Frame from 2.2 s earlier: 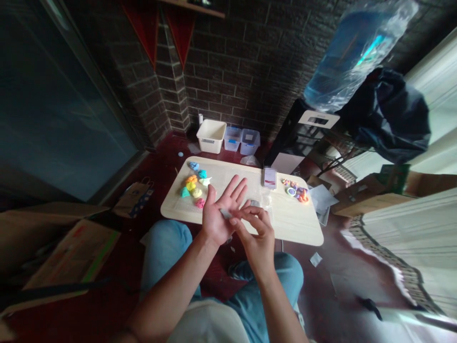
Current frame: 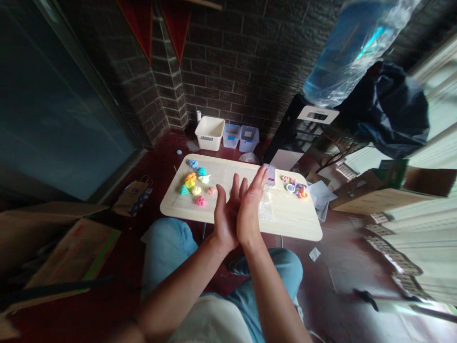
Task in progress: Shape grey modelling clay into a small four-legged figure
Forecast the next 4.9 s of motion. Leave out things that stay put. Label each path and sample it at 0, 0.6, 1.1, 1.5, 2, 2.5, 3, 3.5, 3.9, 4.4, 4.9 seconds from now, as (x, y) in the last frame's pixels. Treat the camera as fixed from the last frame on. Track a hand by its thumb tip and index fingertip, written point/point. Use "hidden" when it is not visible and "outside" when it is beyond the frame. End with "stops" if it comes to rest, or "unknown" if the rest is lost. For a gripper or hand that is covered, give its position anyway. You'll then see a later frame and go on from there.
round grey clay body: (255, 200) (255, 200) (255, 200) (257, 199) (259, 203) (258, 199) (258, 199) (260, 197) (261, 196) (263, 197) (266, 199)
small grey clay leg: hidden (228, 206) (277, 208) (282, 206) (265, 203) (265, 201) (262, 201) (265, 199) (267, 198) (270, 201) (274, 205)
left hand: (218, 184)/(240, 174) (219, 179)/(244, 174) (254, 194)/(252, 193) (257, 199)/(255, 196) (257, 203)/(256, 203) (257, 205)/(256, 200) (258, 206)/(256, 201) (260, 203)/(258, 198) (262, 203)/(259, 198) (263, 205)/(263, 200) (265, 208)/(263, 196)
right hand: (254, 187)/(265, 167) (235, 213)/(234, 207) (278, 213)/(274, 217) (283, 209)/(282, 211) (268, 203)/(266, 204) (269, 204)/(266, 203) (265, 203)/(262, 203) (266, 200)/(266, 198) (267, 200)/(266, 196) (268, 203)/(268, 201) (272, 208)/(270, 205)

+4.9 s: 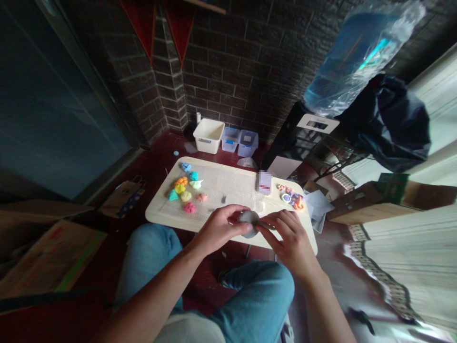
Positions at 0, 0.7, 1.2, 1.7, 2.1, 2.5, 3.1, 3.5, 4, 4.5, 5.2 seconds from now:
round grey clay body: (248, 222) (249, 226) (249, 227) (249, 226) (244, 212) (241, 213) (239, 213) stops
small grey clay leg: (263, 224) (268, 228) (265, 229) (265, 228) (249, 209) (248, 213) (245, 213) stops
small grey clay leg: (213, 210) (213, 210) (213, 210) (213, 210) (213, 210) (213, 210) (213, 210) (213, 210) (213, 210) (213, 210) (223, 215)
left hand: (252, 227)/(252, 211) (252, 229)/(254, 216) (252, 232)/(255, 219) (254, 230)/(255, 218) (245, 210)/(244, 208) (244, 209)/(241, 206) (239, 213)/(235, 210) (239, 213)/(235, 210) (238, 213)/(235, 210) (238, 213)/(234, 210) (221, 209)/(219, 204)
right hand: (260, 227)/(258, 224) (261, 234)/(259, 224) (261, 233)/(259, 227) (260, 232)/(258, 226) (260, 227)/(261, 218) (264, 237)/(262, 233) (243, 211)/(245, 209) (243, 211)/(245, 208) (242, 212)/(245, 207) (241, 213)/(242, 210) (261, 209)/(263, 203)

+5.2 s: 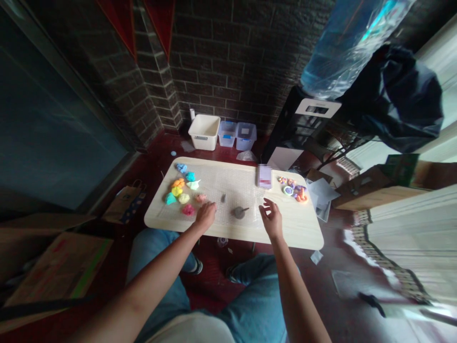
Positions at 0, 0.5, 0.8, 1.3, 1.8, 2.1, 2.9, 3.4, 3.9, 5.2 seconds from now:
small grey clay leg: (221, 216) (230, 221) hidden hidden hidden hidden (221, 225) (224, 232) (221, 236) (268, 230)
left hand: (220, 208)/(218, 203) (229, 222)/(231, 221) (209, 208)/(227, 210) (196, 208)/(220, 195) (193, 211)/(224, 201) (199, 208)/(229, 204) (193, 205)/(218, 208) (218, 235)/(229, 230) (214, 246)/(223, 243) (240, 211)/(237, 206)
right hand: (261, 206)/(263, 199) (232, 223)/(231, 220) (215, 235)/(214, 233) (207, 216)/(212, 190) (221, 215)/(236, 185) (237, 207)/(241, 184) (215, 239)/(212, 239) (221, 244)/(217, 247) (218, 250)/(216, 250) (265, 235)/(267, 236)

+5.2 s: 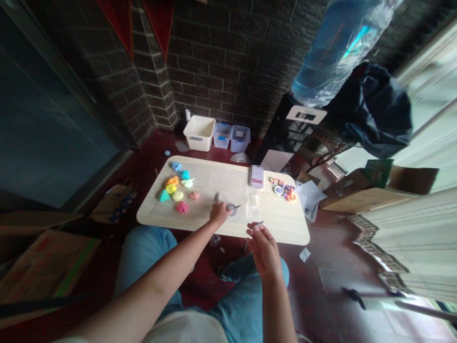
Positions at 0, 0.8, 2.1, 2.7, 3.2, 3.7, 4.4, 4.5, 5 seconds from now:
round grey clay body: (231, 210) (238, 219) (232, 234) (230, 238) (229, 238) (228, 237) (233, 208) stops
small grey clay leg: (238, 206) (243, 220) (236, 244) (234, 252) (233, 255) (231, 251) (241, 212) (239, 213) (236, 211)
small grey clay leg: (258, 223) (262, 209) (240, 229) (237, 235) (236, 237) (235, 234) (239, 204) (236, 206) (234, 204)
left hand: (233, 208)/(230, 204) (237, 217)/(238, 211) (234, 229)/(238, 219) (233, 234)/(238, 223) (233, 235)/(239, 225) (232, 231)/(236, 223) (237, 202)/(235, 199) (235, 203)/(233, 200) (224, 193)/(220, 191)
right hand: (255, 227)/(257, 229) (259, 213)/(261, 210) (242, 231)/(242, 228) (241, 236)/(239, 232) (240, 237)/(238, 235) (238, 237)/(236, 231) (261, 228)/(258, 220) (261, 230)/(258, 222) (257, 234)/(255, 228)

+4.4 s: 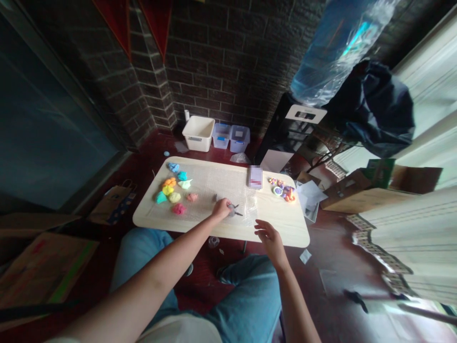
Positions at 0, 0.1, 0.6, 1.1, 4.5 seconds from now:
left hand: (235, 203)/(233, 201) (233, 205)/(231, 201) (221, 195)/(218, 192) (220, 229)/(220, 225) (237, 207)/(238, 202)
right hand: (259, 231)/(255, 222) (258, 233)/(255, 224) (254, 236)/(253, 231) (220, 231)/(215, 221) (233, 211)/(236, 208)

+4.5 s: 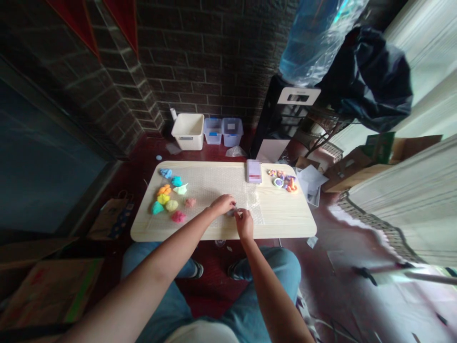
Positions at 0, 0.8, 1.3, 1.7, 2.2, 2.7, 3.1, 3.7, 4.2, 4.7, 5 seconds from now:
round grey clay body: (231, 211) (231, 211) (231, 211) (231, 211) (231, 211) (231, 211) (231, 211) (231, 211) (231, 211) (232, 225) (233, 227)
small grey clay leg: (232, 207) (232, 207) (232, 207) (232, 207) (232, 207) (232, 207) (232, 207) (232, 207) (233, 206) (231, 221) (231, 223)
small grey clay piece: hidden hidden hidden hidden hidden hidden hidden (246, 234) (257, 229) (242, 232) (242, 232)
left hand: (239, 206)/(239, 201) (213, 231)/(230, 240) (187, 242)/(214, 226) (176, 241)/(207, 220) (172, 244)/(208, 222) (189, 233)/(218, 222) (194, 222)/(222, 217) (232, 205)/(230, 200) (234, 207)/(233, 206) (233, 226)/(231, 224) (234, 230)/(230, 226)
right hand: (235, 211)/(238, 208) (204, 259)/(201, 243) (184, 261)/(188, 229) (183, 259)/(191, 225) (188, 252)/(198, 217) (210, 233)/(213, 202) (198, 253)/(193, 244) (249, 237)/(253, 228) (261, 230)/(259, 227) (243, 231)/(242, 228) (242, 233)/(240, 230)

